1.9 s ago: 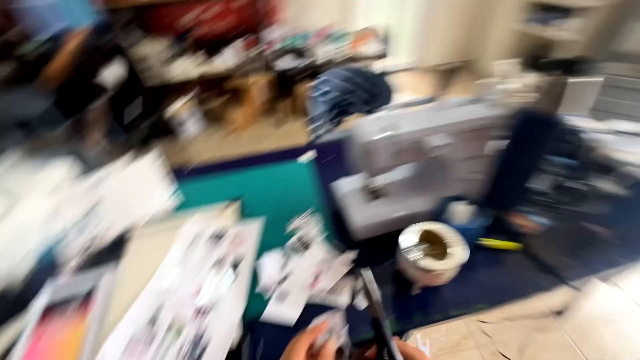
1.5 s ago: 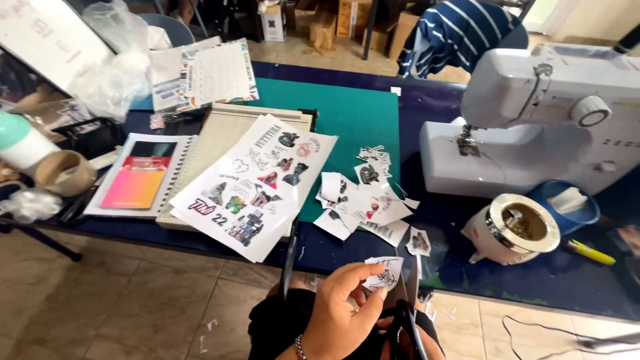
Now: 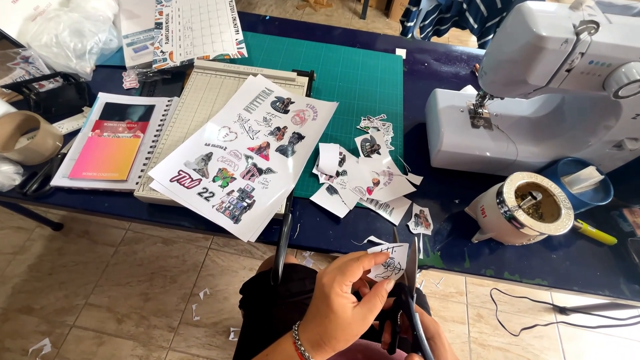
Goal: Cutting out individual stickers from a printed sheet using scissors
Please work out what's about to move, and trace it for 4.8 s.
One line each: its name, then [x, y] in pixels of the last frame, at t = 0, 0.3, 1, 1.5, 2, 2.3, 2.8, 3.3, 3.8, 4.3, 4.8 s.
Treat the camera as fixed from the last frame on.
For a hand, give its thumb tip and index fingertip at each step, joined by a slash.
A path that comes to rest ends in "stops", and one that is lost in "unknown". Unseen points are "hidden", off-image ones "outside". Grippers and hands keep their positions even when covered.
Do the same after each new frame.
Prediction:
black-handled scissors: [408, 298] [408, 298] [402, 300] [404, 299] [407, 298] [406, 298] [406, 299] [402, 300] [395, 305] [389, 309] [402, 303]
left hand: [388, 280]/[387, 257] [386, 282]/[387, 257] [378, 271]/[380, 258] [380, 273]/[380, 261] [383, 274]/[380, 261] [379, 272]/[378, 259] [378, 273]/[381, 262] [370, 269]/[372, 259] [363, 261]/[362, 251] [362, 259]/[360, 249] [373, 272]/[376, 256]
right hand: [413, 355]/[376, 304] [413, 355]/[377, 308] [409, 354]/[378, 317] [415, 354]/[380, 317] [414, 354]/[383, 318] [411, 354]/[383, 320] [412, 356]/[378, 312] [413, 358]/[379, 319] [400, 357]/[378, 332] outside/[376, 335] outside/[382, 326]

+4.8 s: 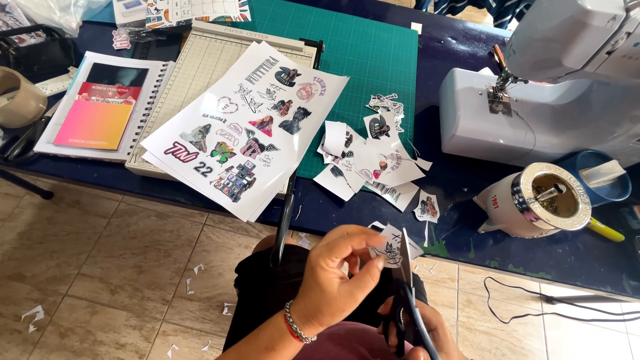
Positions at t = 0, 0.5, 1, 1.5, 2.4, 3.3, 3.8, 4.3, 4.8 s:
small white sticker with black line drawing: [395, 249] [402, 257] [406, 257] [402, 253] [399, 261] [411, 272] [407, 271] [406, 277] [418, 276]
left hand: [379, 259]/[383, 242] [393, 265]/[392, 263] [402, 271]/[397, 268] [391, 261]/[391, 259] [392, 257]/[387, 242] [399, 268]/[392, 264] [395, 265]/[389, 260] [399, 257]/[393, 250] [405, 263]/[395, 257]
right hand: [417, 349]/[381, 311] [424, 350]/[386, 299] [420, 349]/[385, 294] [419, 344]/[387, 303] [424, 353]/[375, 299] [423, 347]/[385, 293] stops

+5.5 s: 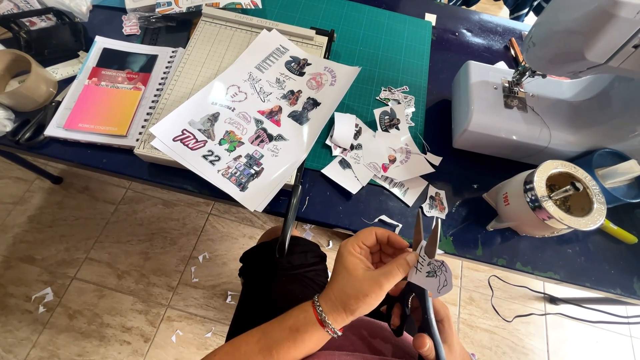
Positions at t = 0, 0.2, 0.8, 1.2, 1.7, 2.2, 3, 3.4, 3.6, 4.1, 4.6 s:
small white sticker with black line drawing: [430, 271] [432, 273] [415, 271] [410, 271] [408, 272] [409, 276] [398, 261] [392, 258] [390, 258] [388, 252] [387, 251]
left hand: [416, 256]/[406, 250] [421, 263]/[410, 248] [408, 256]/[400, 243] [407, 258]/[399, 246] [406, 260]/[399, 243] [407, 264]/[399, 245] [398, 250]/[387, 232] [392, 246]/[376, 229] [391, 246]/[376, 230] [385, 246]/[381, 235] [382, 245]/[382, 236]
right hand: [422, 339]/[391, 290] [421, 340]/[395, 310] [424, 340]/[393, 294] [428, 345]/[388, 291] [429, 339]/[416, 288] [431, 345]/[412, 287] [417, 308]/[395, 304] [415, 329]/[399, 313] [427, 341]/[400, 318] [435, 350]/[398, 318] [431, 348]/[397, 316]

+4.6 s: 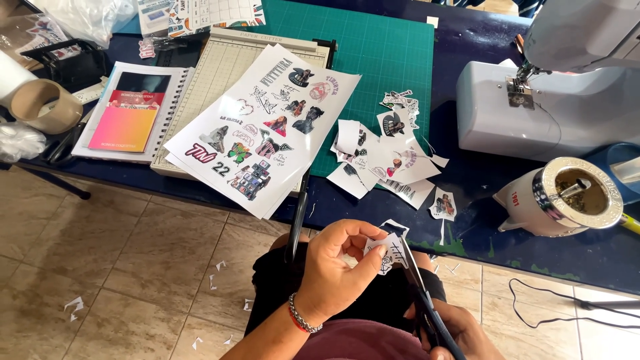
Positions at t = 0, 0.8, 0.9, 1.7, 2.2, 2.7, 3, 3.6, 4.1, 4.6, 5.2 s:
black-handled scissors: [421, 294] [417, 293] [415, 290] [421, 286] [420, 286] [420, 278] [416, 285] [420, 279] [422, 282] [416, 286] [406, 280]
small white sticker with black line drawing: [387, 253] [381, 253] [382, 252] [398, 256] [396, 255] [394, 250] [388, 251] [396, 248] [402, 245] stops
left hand: [382, 247]/[381, 238] [378, 243]/[375, 235] [378, 243]/[376, 233] [396, 260]/[378, 233] [394, 258]/[375, 231] [389, 251]/[371, 226] [383, 247]/[365, 223] [403, 260]/[395, 257] [403, 260]/[396, 255] [389, 250]/[382, 248] [388, 244]/[376, 234]
right hand: [437, 351]/[405, 320] [432, 349]/[406, 323] [431, 348]/[407, 324] [427, 342]/[397, 301] [429, 344]/[401, 306] [410, 318]/[403, 307] [427, 338]/[401, 312] [400, 303]/[395, 271] [421, 324]/[397, 306] [409, 324]/[396, 308] [399, 324]/[393, 313]

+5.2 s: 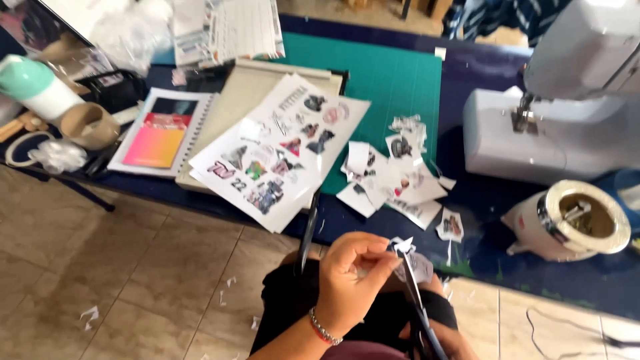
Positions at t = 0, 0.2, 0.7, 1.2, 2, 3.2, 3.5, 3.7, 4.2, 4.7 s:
black-handled scissors: [417, 304] [421, 315] [428, 312] [427, 317] [428, 302] [424, 300] [425, 301] [423, 304] stops
small white sticker with black line drawing: [412, 262] [419, 268] [421, 270] [422, 277] [411, 265] [411, 271] [405, 268] [402, 267] [401, 265] [406, 278]
left hand: [396, 262]/[384, 252] [401, 267]/[391, 255] [410, 276]/[392, 250] [407, 283]/[391, 250] [410, 281]/[387, 246] [412, 275]/[405, 267] [402, 271]/[398, 261] [398, 267]/[391, 258] [396, 265]/[390, 256] [404, 270]/[400, 264]
right hand: [409, 349]/[403, 338] outside/[404, 343] outside/[401, 325] outside/[403, 332] outside/[403, 324] outside/[401, 324] outside/[404, 328] outside/[404, 330] outside/[405, 331] outside/[398, 326]

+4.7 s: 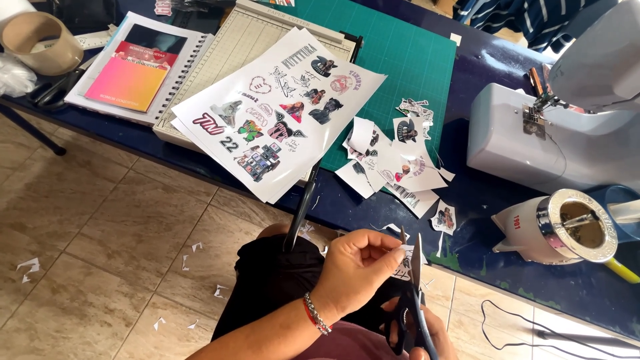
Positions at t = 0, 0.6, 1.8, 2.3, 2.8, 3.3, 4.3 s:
small white sticker with black line drawing: [405, 263] [413, 267] [421, 269] [424, 267] [416, 268] [418, 275] [392, 256]
left hand: [404, 255]/[400, 248] [407, 259]/[405, 253] [408, 257]/[402, 269] [408, 257]/[404, 269] [410, 260]/[403, 270] [412, 267]/[400, 277] [394, 244]/[391, 251]

